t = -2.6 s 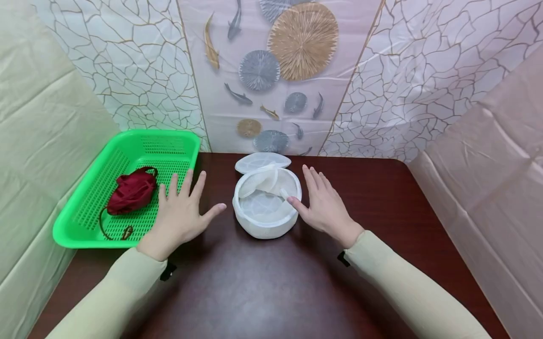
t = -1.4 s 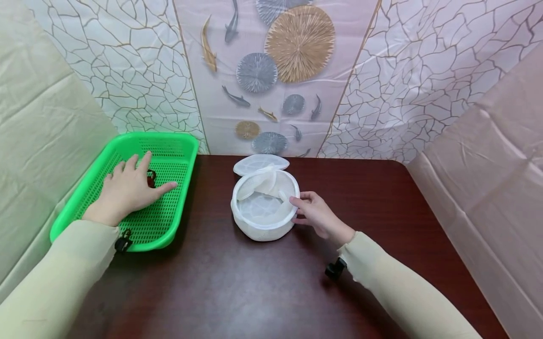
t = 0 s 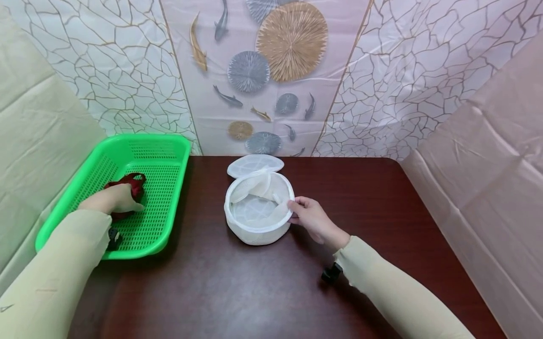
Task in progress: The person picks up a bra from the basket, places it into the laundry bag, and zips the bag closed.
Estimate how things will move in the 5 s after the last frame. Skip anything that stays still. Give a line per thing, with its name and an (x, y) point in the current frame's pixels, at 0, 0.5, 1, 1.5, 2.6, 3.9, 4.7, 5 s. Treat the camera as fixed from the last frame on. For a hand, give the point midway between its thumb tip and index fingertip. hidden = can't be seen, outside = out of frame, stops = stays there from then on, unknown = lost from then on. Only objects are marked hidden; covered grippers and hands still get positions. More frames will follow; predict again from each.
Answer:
dark red bra: (129, 191) (134, 189) (138, 187) (148, 181) (173, 156) (252, 186) (260, 202) (254, 206)
white mesh laundry bag: (259, 208) (258, 209) (257, 209) (258, 209) (258, 209) (259, 212) (263, 223) (259, 225)
left hand: (147, 202) (144, 193) (149, 185) (156, 179) (179, 156) (248, 197) (265, 216) (243, 192)

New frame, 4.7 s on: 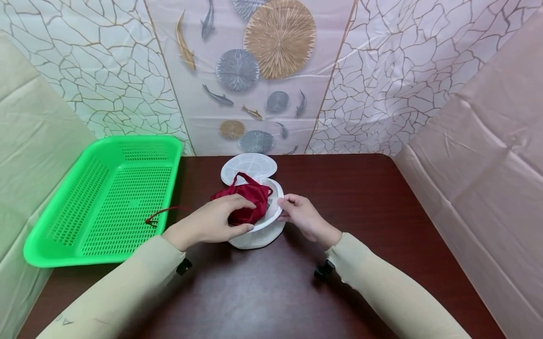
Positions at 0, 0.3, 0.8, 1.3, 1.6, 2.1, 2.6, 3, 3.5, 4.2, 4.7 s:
dark red bra: (248, 201) (243, 204) (244, 205) (240, 200) (231, 190) (234, 196) (246, 203) (241, 201) stops
white mesh laundry bag: (256, 222) (252, 224) (252, 224) (250, 223) (246, 214) (246, 216) (249, 220) stops
left hand: (258, 215) (235, 191) (235, 196) (232, 189) (224, 184) (227, 188) (242, 210) (229, 200) (203, 211) (195, 199) (217, 185)

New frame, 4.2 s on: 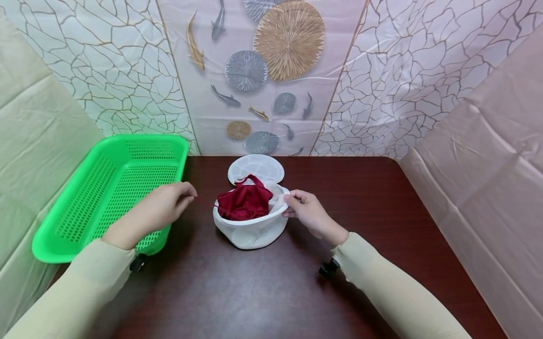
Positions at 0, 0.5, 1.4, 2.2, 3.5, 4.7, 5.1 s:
dark red bra: (244, 202) (244, 202) (253, 202) (246, 202) (243, 186) (245, 197) (244, 197)
white mesh laundry bag: (251, 221) (252, 222) (255, 222) (253, 221) (251, 204) (253, 212) (253, 212)
left hand: (201, 199) (224, 185) (247, 197) (238, 183) (221, 173) (245, 156) (248, 164)
right hand: (288, 198) (287, 198) (288, 199) (290, 202) (299, 186) (295, 190) (294, 191)

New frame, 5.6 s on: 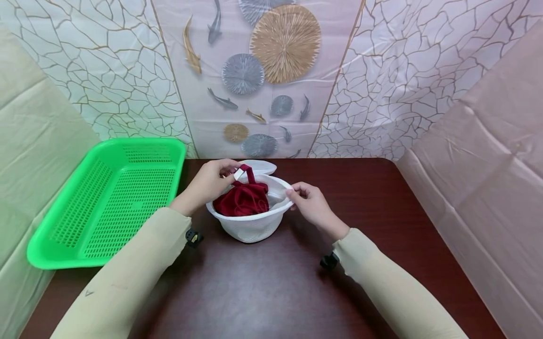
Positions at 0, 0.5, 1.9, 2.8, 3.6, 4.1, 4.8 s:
dark red bra: (242, 200) (255, 202) (242, 204) (248, 210) stops
left hand: (246, 172) (257, 201) (229, 185) (230, 196) (223, 174) (230, 177) (232, 170)

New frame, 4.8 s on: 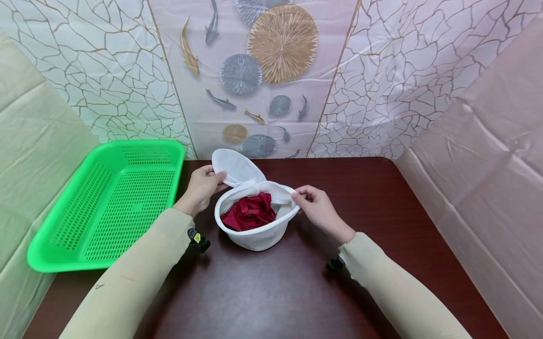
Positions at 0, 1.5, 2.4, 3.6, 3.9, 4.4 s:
left hand: (231, 171) (228, 173) (229, 185) (241, 188) (244, 184) (245, 189)
right hand: (298, 195) (299, 196) (296, 191) (286, 199) (288, 197) (287, 189)

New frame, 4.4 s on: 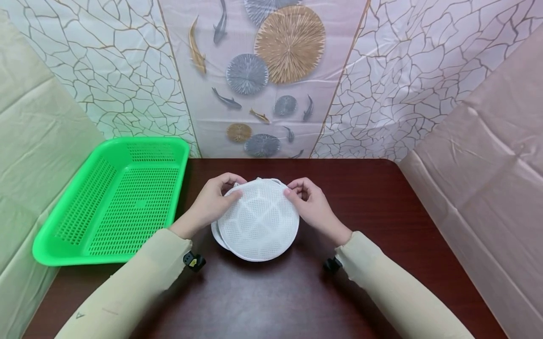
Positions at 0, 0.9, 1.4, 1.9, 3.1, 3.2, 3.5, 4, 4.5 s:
white mesh laundry bag: (256, 219) (255, 232) (253, 232) (253, 231) (253, 234) (253, 234) (251, 233) (249, 232) (246, 236)
left hand: (250, 188) (257, 196) (254, 195) (253, 193) (259, 196) stops
right hand: (292, 189) (270, 191) (275, 194) (280, 190) (274, 194) (275, 194) (278, 193) (279, 192) (273, 199)

